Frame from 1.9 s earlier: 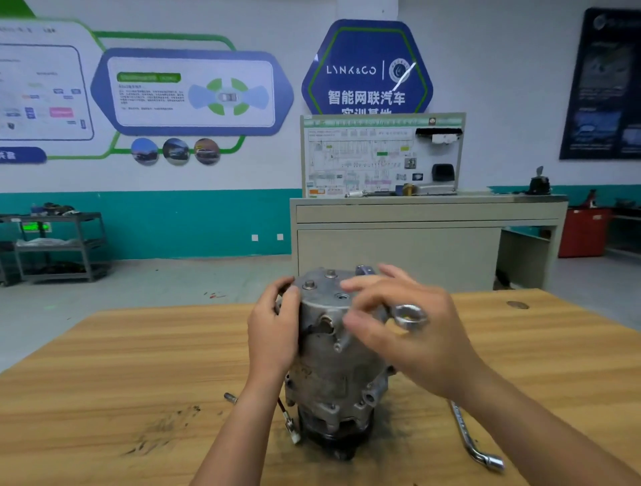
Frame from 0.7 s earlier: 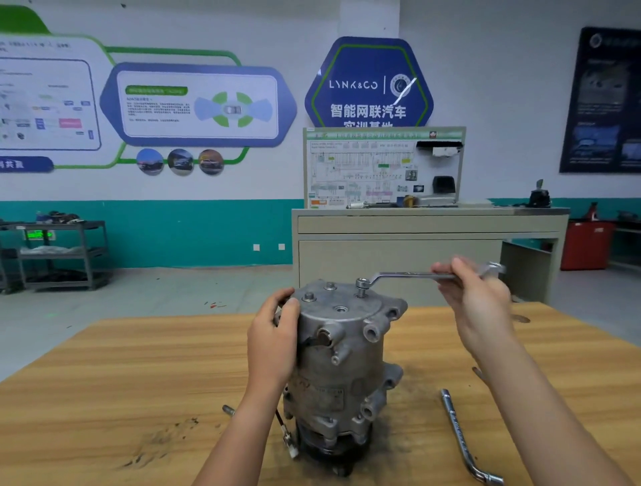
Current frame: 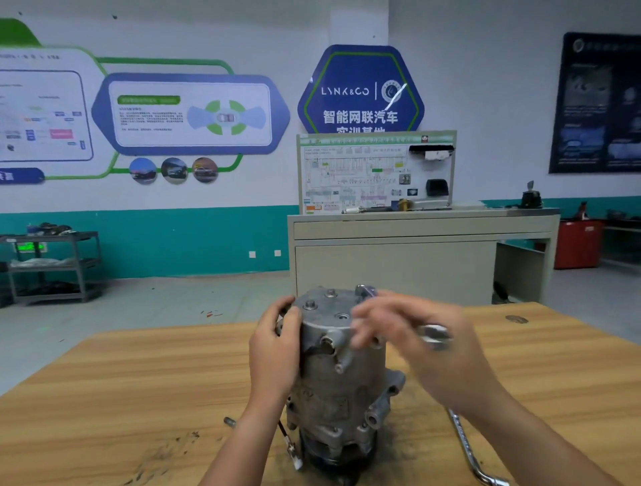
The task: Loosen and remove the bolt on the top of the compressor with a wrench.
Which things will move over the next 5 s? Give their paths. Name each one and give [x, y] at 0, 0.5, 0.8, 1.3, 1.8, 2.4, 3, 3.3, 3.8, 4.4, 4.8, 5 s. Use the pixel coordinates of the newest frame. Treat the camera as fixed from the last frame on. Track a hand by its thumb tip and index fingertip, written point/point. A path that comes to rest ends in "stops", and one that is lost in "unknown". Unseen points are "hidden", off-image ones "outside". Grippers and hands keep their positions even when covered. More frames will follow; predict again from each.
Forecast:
silver offset ring wrench: [399, 314] [349, 269] [288, 311] [432, 280] [432, 265] [443, 269] [420, 280] [408, 290] [388, 292] [382, 287] [379, 280] [382, 289]
short steel bolt: [362, 296] [360, 297] [362, 294] [363, 296] [363, 296] [361, 296] [188, 401] [185, 409] [179, 424] [172, 445] stops
short steel bolt: [230, 422] [230, 422] [230, 422] [230, 422] [230, 422] [230, 422] [230, 422] [234, 428] [214, 431] [184, 436] stops
left hand: [293, 308]/[299, 297] [290, 306]/[296, 293] [291, 318]/[300, 319] [292, 304]/[298, 293] [285, 287]/[291, 277] [367, 276]/[370, 277] [201, 398]/[206, 388] [239, 425]/[236, 411] [204, 427]/[201, 423] [301, 306]/[283, 280] [291, 300]/[290, 283] [290, 301]/[302, 281]
right hand: [361, 312]/[345, 326] [327, 260]/[330, 268] [251, 315]/[264, 321] [452, 268]/[449, 269] [455, 259]/[454, 256] [459, 270]/[461, 266] [438, 281]/[441, 279] [424, 286]/[427, 286] [401, 282]/[409, 277] [408, 275]/[411, 262] [411, 269]/[416, 254] [414, 280]/[424, 265]

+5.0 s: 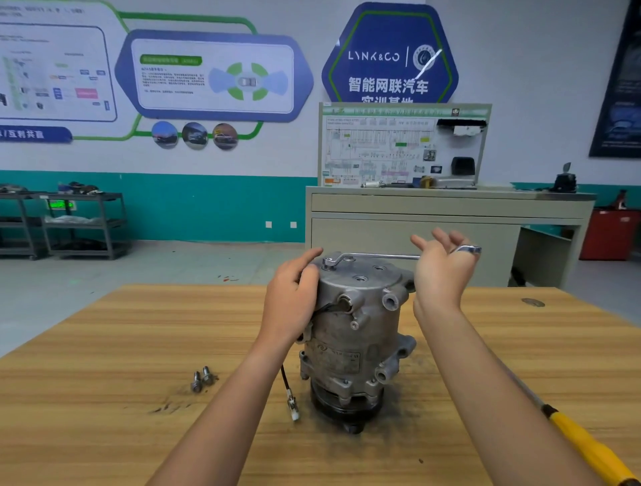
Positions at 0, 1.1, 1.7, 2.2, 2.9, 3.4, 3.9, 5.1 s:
silver offset ring wrench: [401, 257] [391, 269] [389, 247] [276, 233] [391, 245] [393, 250] [396, 257] [282, 265]
left hand: [309, 262]/[322, 243] [308, 260]/[319, 244] [303, 260]/[316, 247] [305, 261]/[322, 254] [303, 261]/[315, 248] [302, 265]/[319, 264] [307, 263]/[318, 249] unknown
right hand: [434, 249]/[446, 234] [465, 231]/[428, 245] [438, 220]/[426, 227] [256, 242]/[285, 222] [436, 224]/[428, 229] [221, 244]/[242, 209] [457, 254]/[429, 272] [190, 328]/[204, 262]

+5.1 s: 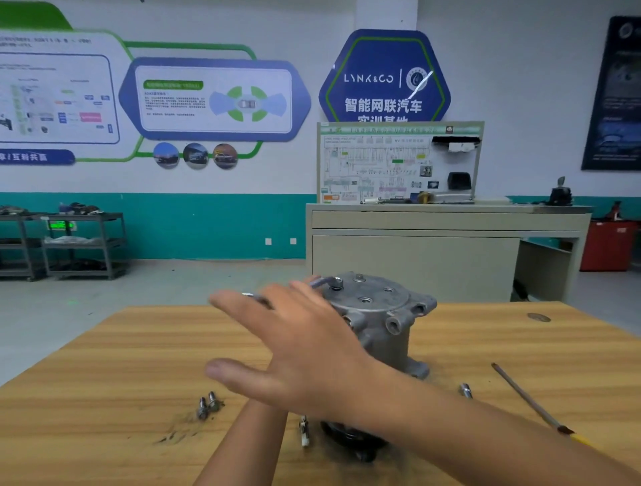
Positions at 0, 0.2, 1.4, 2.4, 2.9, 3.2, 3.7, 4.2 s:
silver offset ring wrench: [295, 291] [372, 293] [408, 288] [350, 311] [348, 259] [257, 264] [397, 265] [264, 261]
right hand: [207, 358]/[219, 289] [394, 308]/[385, 300] [443, 260]/[445, 253] [297, 310]/[298, 307] [336, 244]/[346, 247] [244, 300]/[252, 245] [404, 246]/[421, 252] [263, 269]/[264, 258]

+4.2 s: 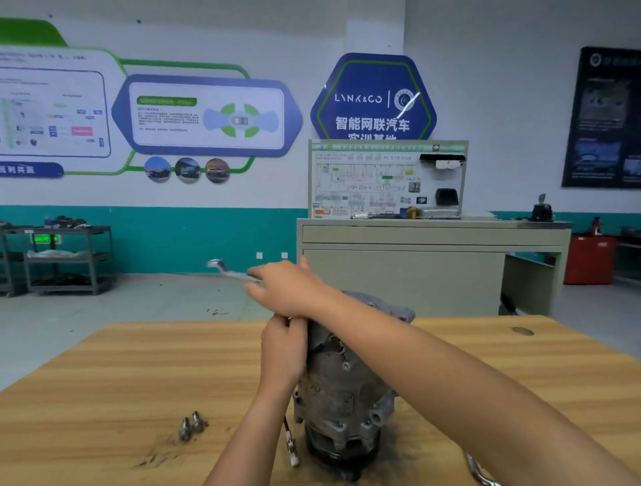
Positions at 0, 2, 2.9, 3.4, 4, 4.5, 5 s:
silver offset ring wrench: [250, 278] [356, 271] [375, 310] [291, 269] [386, 282] [256, 274] [390, 285]
left hand: [301, 302]/[311, 304] [299, 304]/[305, 291] [302, 301]/[306, 292] [302, 303]/[312, 295] [303, 306]/[307, 291] [301, 304]/[315, 305] [300, 304]/[303, 290]
right hand: [249, 286]/[250, 275] [369, 256]/[369, 253] [358, 299]/[351, 300] [291, 274]/[287, 265] [416, 266]/[427, 250] [257, 282]/[261, 287] [410, 275]/[416, 280]

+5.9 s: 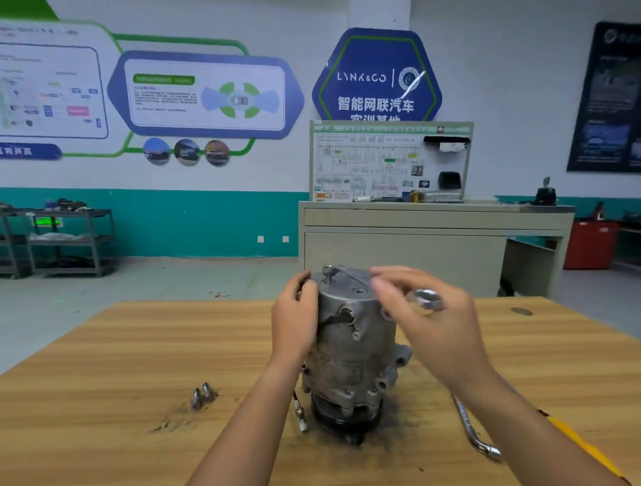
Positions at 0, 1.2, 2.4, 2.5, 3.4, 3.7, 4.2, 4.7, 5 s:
silver offset ring wrench: [376, 286] [409, 263] [410, 270] [409, 267] [407, 260] [402, 264] [403, 266] [404, 265] [401, 260]
short steel bolt: [329, 275] [266, 259] [183, 397] stops
left hand: [305, 281]/[308, 268] [262, 247]/[261, 238] [187, 402]/[192, 380] [199, 382]/[201, 363] [318, 279]/[315, 267] [320, 281]/[309, 267] [323, 282]/[313, 268] [318, 282]/[312, 270] [308, 282]/[315, 268]
right hand: [372, 282]/[365, 279] [439, 259]/[439, 253] [429, 264]/[433, 257] [427, 258]/[437, 253] [439, 248]/[407, 253] [434, 255]/[404, 260] [433, 262]/[431, 253] [428, 263]/[434, 251] [423, 254]/[422, 249]

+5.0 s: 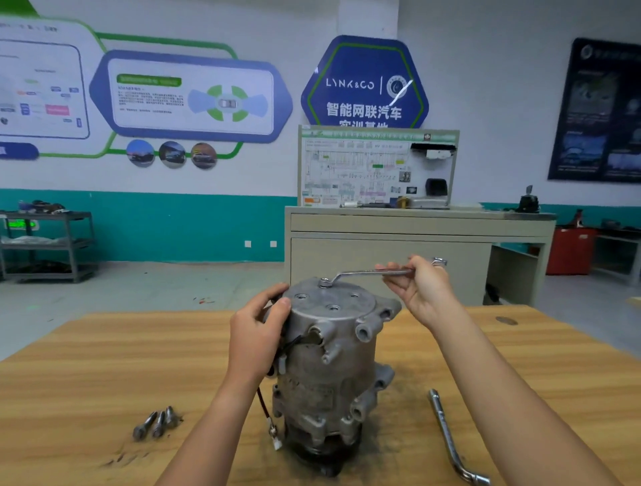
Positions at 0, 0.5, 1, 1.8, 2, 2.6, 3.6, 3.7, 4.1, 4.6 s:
silver offset ring wrench: [383, 272] [282, 256] [390, 285] [271, 291] [375, 291] [289, 256] [318, 256] [281, 254] [360, 293] [326, 260]
short steel bolt: [325, 284] [322, 283] [313, 284] [318, 282] [312, 281] [317, 281] [319, 279] [318, 280] [304, 287] [319, 283]
left hand: [282, 296]/[289, 281] [284, 298]/[295, 285] [286, 299]/[294, 284] [285, 293]/[287, 286] [283, 297]/[295, 285] [297, 302]/[294, 283] [296, 303]/[291, 282] [296, 303]/[293, 287] [296, 298]/[291, 284] [292, 303]/[288, 282]
right hand: [406, 265]/[405, 260] [282, 263]/[283, 264] [439, 261]/[439, 246] [192, 340]/[199, 289] [379, 270]/[381, 275] [257, 254]/[267, 254] [280, 262]/[292, 256] [253, 275]/[261, 250] [381, 255]/[371, 255] [293, 264]/[303, 258]

